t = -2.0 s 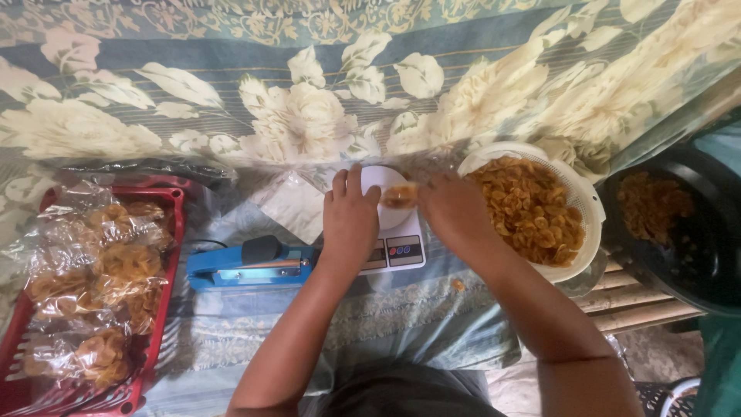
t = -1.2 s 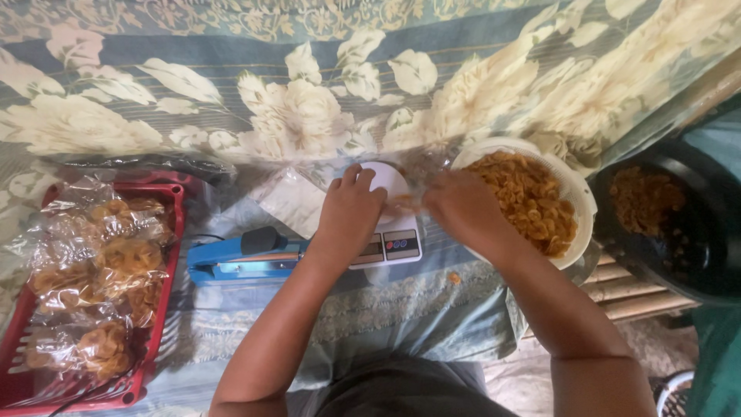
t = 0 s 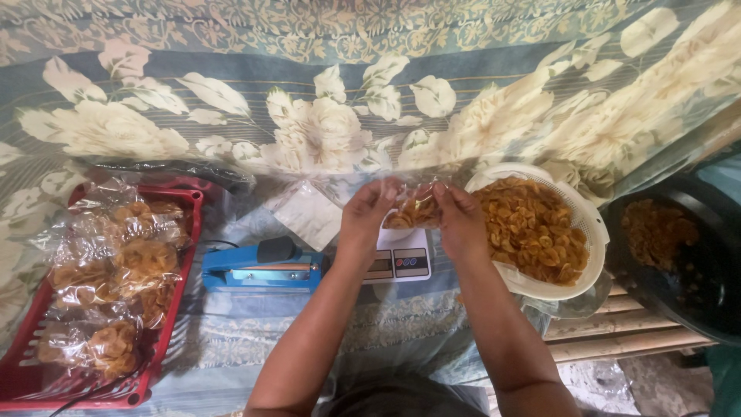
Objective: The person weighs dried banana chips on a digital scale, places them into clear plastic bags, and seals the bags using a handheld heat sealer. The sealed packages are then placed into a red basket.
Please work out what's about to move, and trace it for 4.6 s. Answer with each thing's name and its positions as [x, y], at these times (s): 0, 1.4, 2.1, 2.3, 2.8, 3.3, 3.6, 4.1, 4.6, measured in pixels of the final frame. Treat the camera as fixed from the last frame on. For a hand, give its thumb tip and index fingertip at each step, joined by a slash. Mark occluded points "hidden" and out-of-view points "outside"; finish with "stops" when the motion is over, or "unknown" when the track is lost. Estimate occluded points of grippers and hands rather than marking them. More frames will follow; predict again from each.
clear plastic bag of banana chips: [412, 210] [395, 229] [371, 246] [369, 245] [382, 241] [382, 252] [383, 247] [400, 253] [405, 259]
left hand: [388, 189]/[392, 182] [375, 206]/[382, 207] [340, 226]/[352, 228] [344, 226]/[355, 226] [358, 224]/[367, 222] [355, 229]/[365, 227] [358, 230]/[366, 226] [386, 218]/[382, 210] [397, 232]/[392, 223]
right hand: [439, 186]/[426, 187] [415, 211]/[406, 197] [392, 208]/[373, 213] [395, 224]/[387, 205] [427, 207]/[430, 190] [439, 202]/[420, 201] [404, 233]/[401, 227] [412, 241]/[407, 233] [416, 245]/[411, 238]

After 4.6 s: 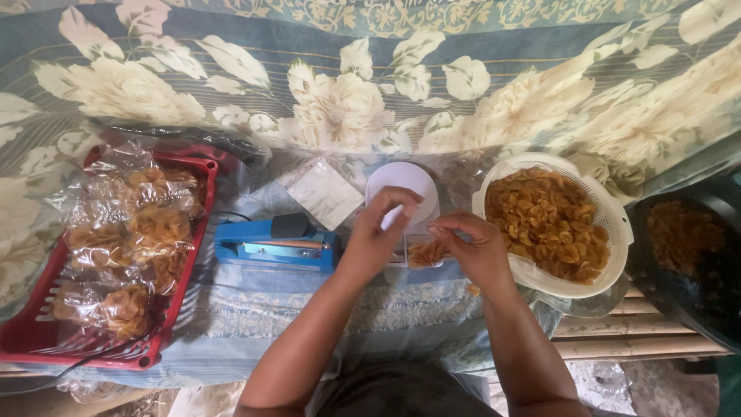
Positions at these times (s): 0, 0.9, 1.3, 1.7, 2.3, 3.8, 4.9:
clear plastic bag of banana chips: [424, 247] [418, 244] [414, 234] [390, 244] [279, 225] [239, 240] [245, 227]
blue heat sealer: [276, 243] [276, 243] [276, 243] [276, 243] [276, 243] [254, 237] [252, 250]
left hand: [421, 219]/[416, 210] [397, 224]/[391, 203] [397, 232]/[395, 229] [377, 249]/[376, 244] [251, 276]/[256, 266] [263, 267]/[226, 253] [264, 266]/[217, 257]
right hand: [436, 234]/[432, 226] [433, 232]/[428, 226] [442, 219]/[433, 216] [401, 246]/[390, 222] [307, 192]/[300, 187] [253, 274]/[225, 246] [264, 257]/[241, 244]

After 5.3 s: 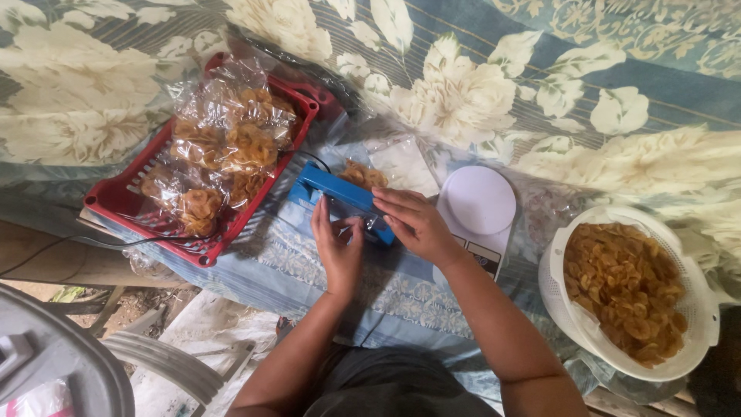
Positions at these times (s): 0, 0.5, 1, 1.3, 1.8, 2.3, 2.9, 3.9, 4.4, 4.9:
clear plastic bag of banana chips: [361, 181] [361, 181] [362, 181] [361, 179] [362, 175] [352, 202] [361, 180] stops
left hand: [359, 223]/[324, 195] [356, 229]/[340, 215] [362, 224]/[341, 202] [363, 225]/[336, 200] [365, 221]/[330, 195] [366, 215]/[330, 188] [366, 219]/[320, 191] [364, 221]/[346, 198] [367, 216]/[339, 194] [366, 217]/[336, 195]
right hand: [386, 220]/[374, 201] [387, 217]/[375, 201] [387, 220]/[376, 203] [386, 218]/[376, 202] [387, 214]/[374, 193] [375, 197]/[366, 177] [380, 218]/[374, 194] [372, 204]/[367, 184] [373, 207]/[368, 185] [375, 212]/[369, 191]

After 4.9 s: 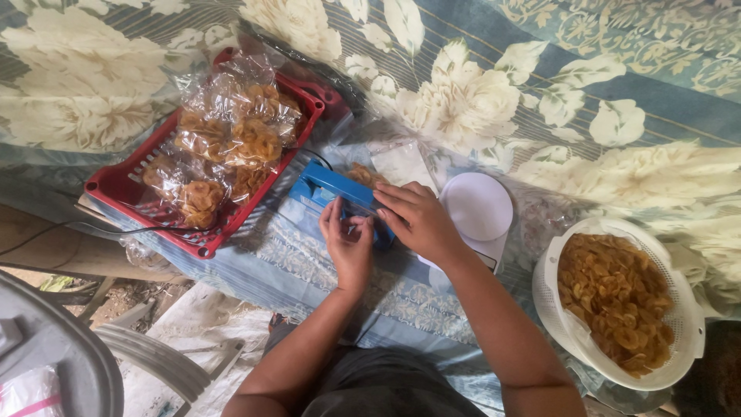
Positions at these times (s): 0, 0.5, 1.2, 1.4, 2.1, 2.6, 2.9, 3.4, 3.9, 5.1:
clear plastic bag of banana chips: [364, 180] [363, 181] [367, 186] [366, 186] [365, 185] [365, 184] [363, 181] [426, 214] [493, 249] [289, 137]
left hand: [370, 220]/[341, 196] [372, 222]/[341, 196] [360, 226]/[335, 214] [351, 218]/[352, 218] [358, 217]/[362, 228] [360, 214]/[362, 223] [365, 207]/[370, 216] [506, 234]/[505, 247] [509, 241]/[511, 228] [259, 136]/[264, 139]
right hand: [382, 215]/[376, 194] [382, 216]/[376, 196] [383, 221]/[380, 201] [383, 220]/[381, 201] [384, 221]/[381, 204] [386, 220]/[382, 201] [391, 206]/[391, 180] [459, 260]/[465, 239] [511, 248]/[507, 232] [516, 261]/[507, 231]

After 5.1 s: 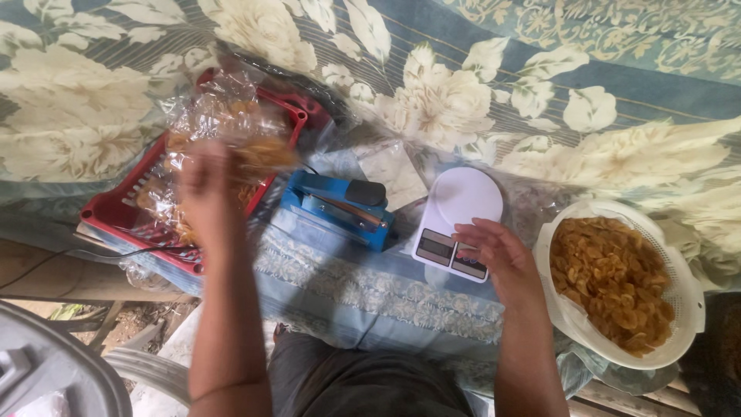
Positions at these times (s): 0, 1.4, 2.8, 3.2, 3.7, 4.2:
clear plastic bag of banana chips: [262, 155] [240, 120] stops
clear plastic bag: hidden [391, 178] [522, 213] [508, 233] [514, 225] [528, 225]
left hand: [219, 160]/[225, 162] [252, 161]/[253, 155] [498, 221]/[496, 229] [507, 225]/[497, 246] [509, 225]/[496, 244] [518, 231]/[524, 215]
right hand: [485, 250]/[476, 222] [410, 212]/[405, 202] [582, 227]/[603, 214] [503, 244]/[517, 226] [527, 243]/[545, 232] [546, 249]/[545, 221]

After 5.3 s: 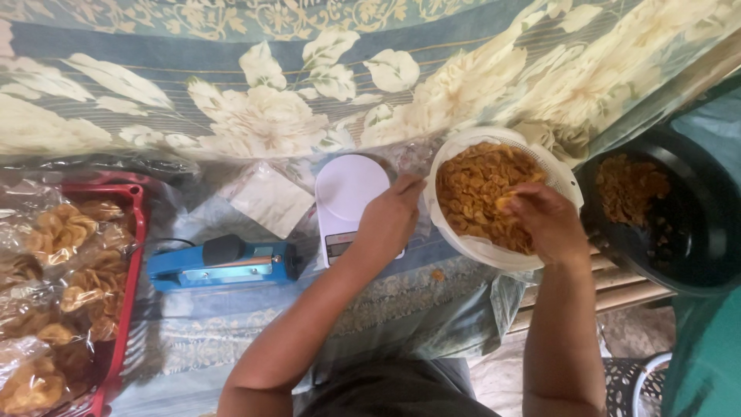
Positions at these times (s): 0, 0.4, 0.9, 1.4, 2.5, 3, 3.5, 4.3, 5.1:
clear plastic bag: [412, 185] [412, 188] [407, 186] [405, 187] [402, 183] [406, 179] [412, 194] [401, 192] [417, 202]
small bunch of banana chips: [505, 204] [485, 182] [494, 192] [493, 196] [539, 179] [530, 192] [421, 200] [516, 169] [422, 201]
left hand: [412, 209]/[423, 183] [406, 205]/[416, 182] [398, 202]/[407, 177] [396, 203]/[404, 178] [391, 201]/[400, 175] [394, 198]/[404, 172] [408, 210]/[413, 185] [387, 208]/[395, 179] [412, 214]/[421, 184]
right hand: [515, 201]/[514, 190] [498, 184]/[494, 174] [509, 190]/[498, 185] [514, 197]/[506, 194] [543, 182]/[537, 171] [535, 196]/[537, 200] [428, 198]/[424, 202] [513, 172]/[516, 168] [427, 201]/[427, 193]

